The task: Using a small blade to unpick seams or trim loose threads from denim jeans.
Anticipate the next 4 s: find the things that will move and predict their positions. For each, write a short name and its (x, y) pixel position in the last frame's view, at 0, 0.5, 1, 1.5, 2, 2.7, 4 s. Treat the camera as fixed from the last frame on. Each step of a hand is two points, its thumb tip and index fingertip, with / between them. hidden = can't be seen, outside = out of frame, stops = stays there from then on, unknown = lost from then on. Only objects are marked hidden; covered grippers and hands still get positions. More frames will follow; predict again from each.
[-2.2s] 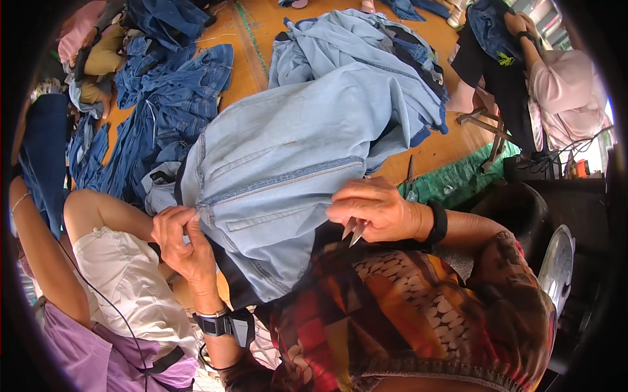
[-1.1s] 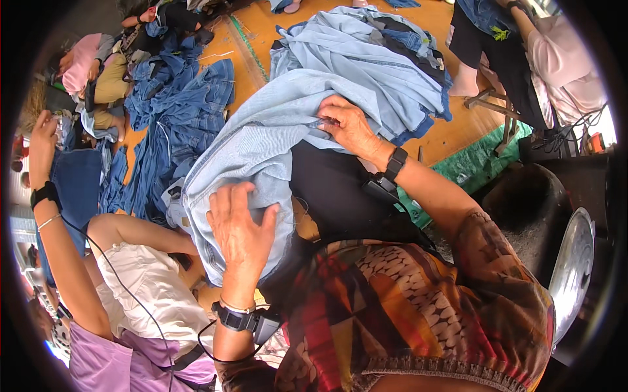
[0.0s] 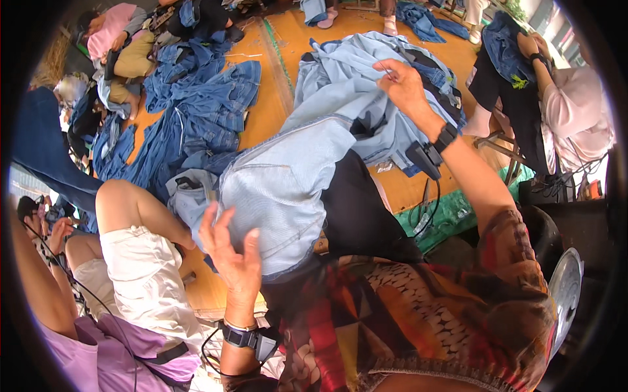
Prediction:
light blue inside-out jeans with black waistband: (285, 176) (285, 176) (284, 201) (245, 147) (240, 58) (204, 70) (271, 198)
small red thread snips: (391, 75) (373, 152) (359, 172) (346, 129) (300, 126) (287, 148) (442, 111)
left hand: (257, 231)/(240, 212) (211, 265)/(223, 252) (221, 281)/(228, 275) (116, 164)/(124, 145) unknown
right hand: (380, 81)/(376, 68) (351, 161)/(351, 146) (342, 180)/(341, 171) (329, 140)/(323, 117) (274, 139)/(278, 126) (266, 165)/(269, 155) (424, 116)/(429, 123)

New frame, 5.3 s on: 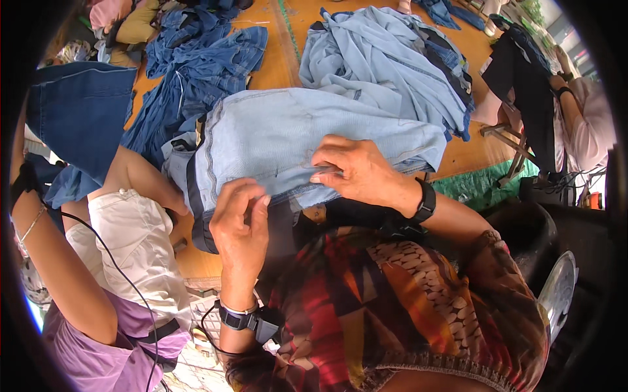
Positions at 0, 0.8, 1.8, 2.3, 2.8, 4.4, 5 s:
small red thread snips: (327, 171) (342, 156) (313, 162) (313, 166) (365, 114) (331, 153) (339, 168)
left hand: (262, 200)/(260, 191) (261, 170)/(262, 167) (297, 199)/(292, 195) (302, 208)/(298, 205) (253, 326)/(251, 323) (313, 170)/(309, 156) (293, 169)/(295, 163)
right hand: (317, 178)/(317, 164) (327, 176)/(335, 177) (322, 170)/(308, 154) (318, 169)/(306, 159) (353, 124)/(348, 105) (319, 161)/(322, 156) (340, 176)/(334, 161)

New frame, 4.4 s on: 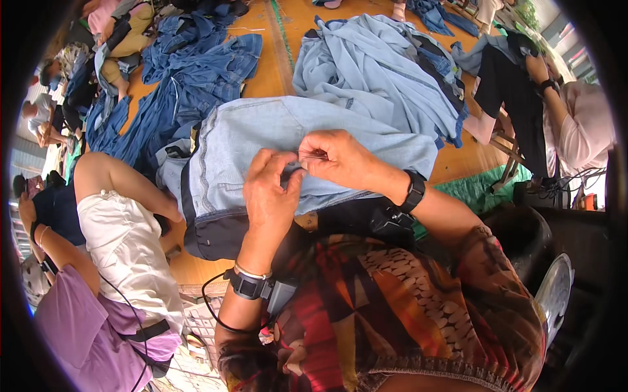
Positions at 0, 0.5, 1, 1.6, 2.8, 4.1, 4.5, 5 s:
light blue inside-out jeans with black waistband: (294, 142) (294, 142) (294, 142) (294, 142) (304, 149) (318, 153) (308, 149) (304, 146)
small red thread snips: (316, 156) (324, 171) (312, 165) (325, 151) (324, 148) (374, 132) (325, 175) (320, 170)
left hand: (298, 173)/(294, 159) (279, 173)/(281, 166) (279, 171)/(280, 165) (290, 178)/(290, 154) (282, 157)/(286, 150) (273, 130)/(275, 128) (273, 108)/(277, 108) (264, 186)/(259, 158)
right hand: (305, 164)/(308, 159) (325, 179)/(319, 163) (320, 174)/(314, 159) (319, 160)/(318, 145) (319, 155)/(314, 148) (356, 136)/(359, 132) (320, 185)/(314, 164) (318, 177)/(311, 161)

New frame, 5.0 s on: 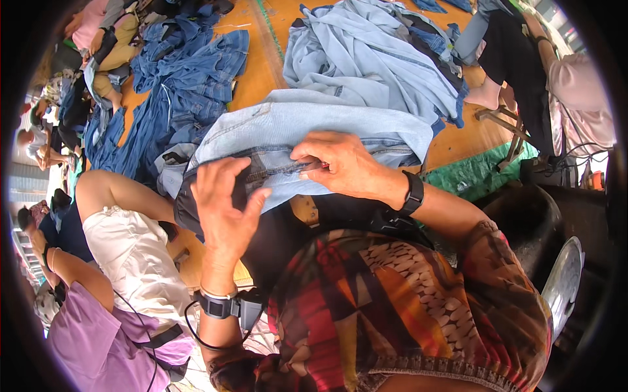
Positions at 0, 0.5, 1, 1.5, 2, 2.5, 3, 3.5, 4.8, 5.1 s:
light blue inside-out jeans with black waistband: (289, 145) (276, 152) (274, 151) (277, 146) (280, 143) (276, 144) (276, 145) (284, 144) (279, 145) (278, 145)
small red thread snips: (312, 166) (300, 169) (293, 180) (295, 156) (302, 157) (296, 128) (279, 141) (321, 138) (306, 150) (307, 151)
left hand: (255, 189)/(245, 162) (252, 213)/(247, 212) (250, 199)/(242, 207) (283, 180)/(277, 164) (275, 170)/(271, 164) (279, 176)/(275, 171) (282, 171)/(278, 165) (271, 158)/(274, 165) stops
right hand: (311, 174)/(301, 158) (301, 179)/(289, 165) (297, 179)/(286, 173) (288, 161)/(292, 156) (286, 165)/(289, 161) (278, 153)/(287, 157) (268, 153)/(273, 142) (313, 159)/(311, 151) (295, 171)/(294, 166) (294, 170)/(296, 168)

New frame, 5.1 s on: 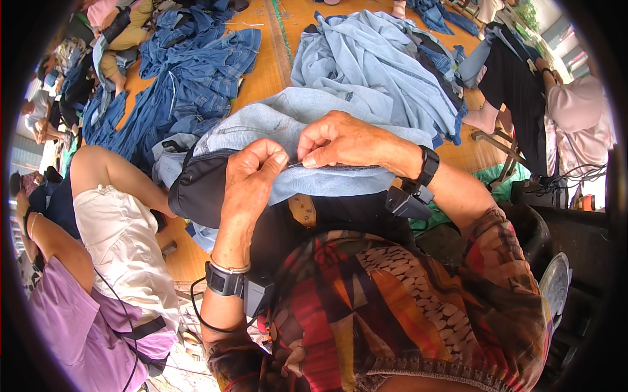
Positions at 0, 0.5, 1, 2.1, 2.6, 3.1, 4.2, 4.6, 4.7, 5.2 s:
light blue inside-out jeans with black waistband: (289, 140) (288, 140) (287, 140) (287, 139) (250, 145) stops
small red thread snips: (318, 148) (314, 148) (303, 156) (305, 153) (409, 119) (326, 159) (274, 135) (279, 147) (266, 172) (271, 145)
left hand: (283, 153)/(283, 162) (282, 153)/(281, 162) (282, 153)/(283, 162) (281, 155)/(282, 162) (161, 234)/(169, 235) (207, 252)/(198, 250) (248, 190)/(248, 183) (252, 203)/(253, 195) stops
right hand: (304, 165)/(305, 164) (303, 168)/(301, 163) (303, 167)/(303, 161) (298, 169)/(297, 165) (386, 110)/(374, 106) (310, 188)/(302, 158) (258, 147)/(270, 144) (263, 161)/(252, 154) (265, 181)/(251, 174) (261, 169)/(269, 171)

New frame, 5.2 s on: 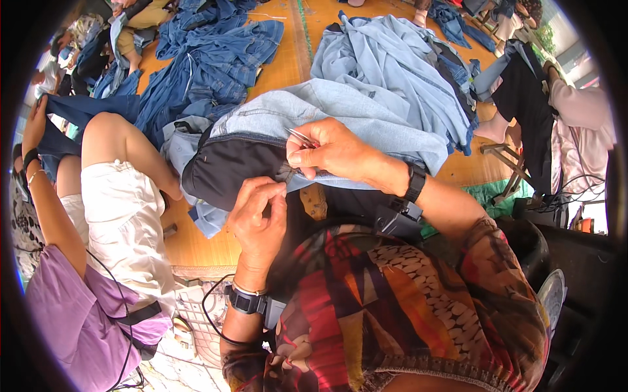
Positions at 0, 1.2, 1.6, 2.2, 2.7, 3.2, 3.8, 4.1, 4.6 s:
small red thread snips: (302, 138) (303, 159) (300, 156) (317, 147) (321, 154) (306, 166) (324, 138) (311, 158) (322, 154)
left hand: (278, 192)/(281, 186) (279, 161)/(281, 167) (271, 163)/(272, 168) (221, 254)/(212, 258) (277, 164)/(279, 160) (273, 153)/(280, 156) (272, 159)/(280, 156) (281, 164)/(290, 160) (293, 172)/(291, 166)
right hand: (289, 161)/(297, 163) (313, 166)/(312, 155) (309, 159)/(309, 150) (307, 171)/(304, 152) (314, 167)/(303, 155) (308, 160)/(305, 156) (305, 150)/(307, 148) (306, 161)/(305, 157) (324, 166)/(317, 154)

